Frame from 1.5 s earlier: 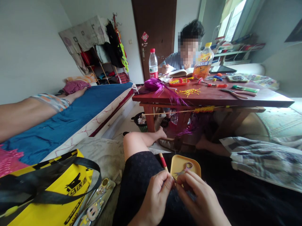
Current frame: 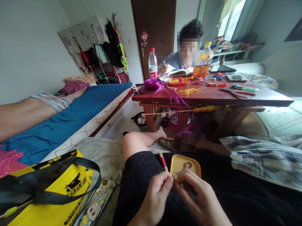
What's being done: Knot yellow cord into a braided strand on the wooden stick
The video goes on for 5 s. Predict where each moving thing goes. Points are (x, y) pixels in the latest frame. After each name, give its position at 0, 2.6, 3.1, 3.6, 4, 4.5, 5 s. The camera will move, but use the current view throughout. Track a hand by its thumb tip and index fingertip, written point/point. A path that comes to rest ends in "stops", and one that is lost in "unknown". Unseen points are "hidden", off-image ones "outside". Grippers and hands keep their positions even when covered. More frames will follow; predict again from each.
left hand: (174, 175)/(173, 190) (171, 170)/(167, 184) (172, 173)/(171, 187) (167, 169)/(165, 183) (171, 175)/(171, 189) (165, 170)/(166, 187) (165, 170)/(165, 188)

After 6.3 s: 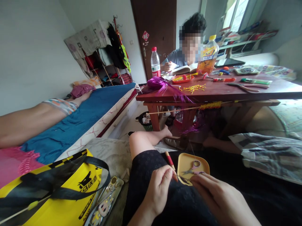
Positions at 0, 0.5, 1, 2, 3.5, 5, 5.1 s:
left hand: (172, 167)/(177, 182) (173, 169)/(174, 177) (175, 173)/(175, 182) (165, 163)/(165, 171) (181, 176)/(180, 186) (177, 171)/(179, 183) (177, 171)/(179, 185)
right hand: (196, 181)/(189, 183) (196, 181)/(190, 182) (196, 184)/(192, 188) (193, 169)/(193, 177) (185, 178)/(183, 184) (189, 179)/(186, 178) (189, 178)/(186, 182)

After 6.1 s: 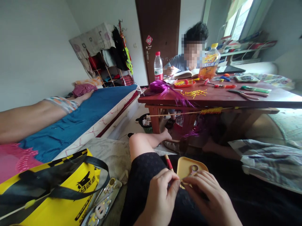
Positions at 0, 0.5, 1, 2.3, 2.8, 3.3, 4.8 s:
thin dark wire strand: (181, 182) (184, 183) (187, 185) (185, 184) hidden hidden (178, 181)
left hand: (180, 178)/(183, 186) (181, 180)/(182, 189) (184, 183)/(185, 193) (183, 183)/(183, 187) (180, 178)/(180, 187) (181, 179)/(181, 192) (179, 185)/(178, 211)
right hand: (189, 184)/(186, 182) (193, 188)/(190, 183) (194, 192)/(192, 189) (207, 175)/(204, 168) (197, 188)/(195, 185) (203, 185)/(196, 183) (188, 167)/(187, 184)

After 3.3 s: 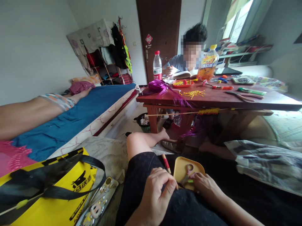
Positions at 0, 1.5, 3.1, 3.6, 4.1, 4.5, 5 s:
thin dark wire strand: hidden (173, 181) (172, 174) hidden hidden hidden (180, 180)
red lighter: hidden (184, 179) (197, 187) stops
short yellow cord piece: hidden hidden hidden hidden (192, 124) (175, 187) (188, 170)
left hand: (176, 179)/(176, 193) (174, 185)/(172, 211) (170, 179)/(169, 203) unknown
right hand: (197, 185)/(191, 182) (183, 167)/(182, 184) (196, 116)/(194, 116) (189, 95)/(190, 95) (189, 129)/(190, 134) (178, 186)/(175, 192) (196, 179)/(190, 183)

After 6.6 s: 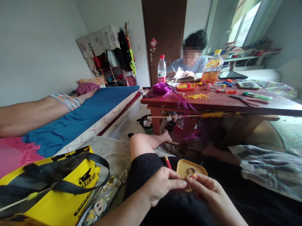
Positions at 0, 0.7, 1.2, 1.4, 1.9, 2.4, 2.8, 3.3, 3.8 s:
thin dark wire strand: (187, 178) (187, 178) (187, 182) (188, 181) (191, 180) (189, 178) (191, 179) (189, 167) (188, 178)
short yellow cord piece: (191, 176) (189, 176) (189, 182) (191, 182) (198, 182) (194, 181) (194, 176) (193, 171) (194, 174)
left hand: (191, 184)/(189, 188) (189, 182)/(189, 187) (190, 183)/(188, 186) (187, 182)/(188, 181) (190, 193)/(192, 192) (189, 174)/(189, 181) (192, 176)/(193, 183) (194, 178)/(191, 183) (191, 180)/(191, 186)
right hand: (185, 177)/(187, 187) (186, 177)/(186, 185) (197, 192)/(187, 180) (194, 195)/(182, 178) (212, 215)/(188, 208) (205, 187)/(191, 172) (202, 185)/(186, 172) (195, 182)/(191, 178) (189, 176)/(189, 182)

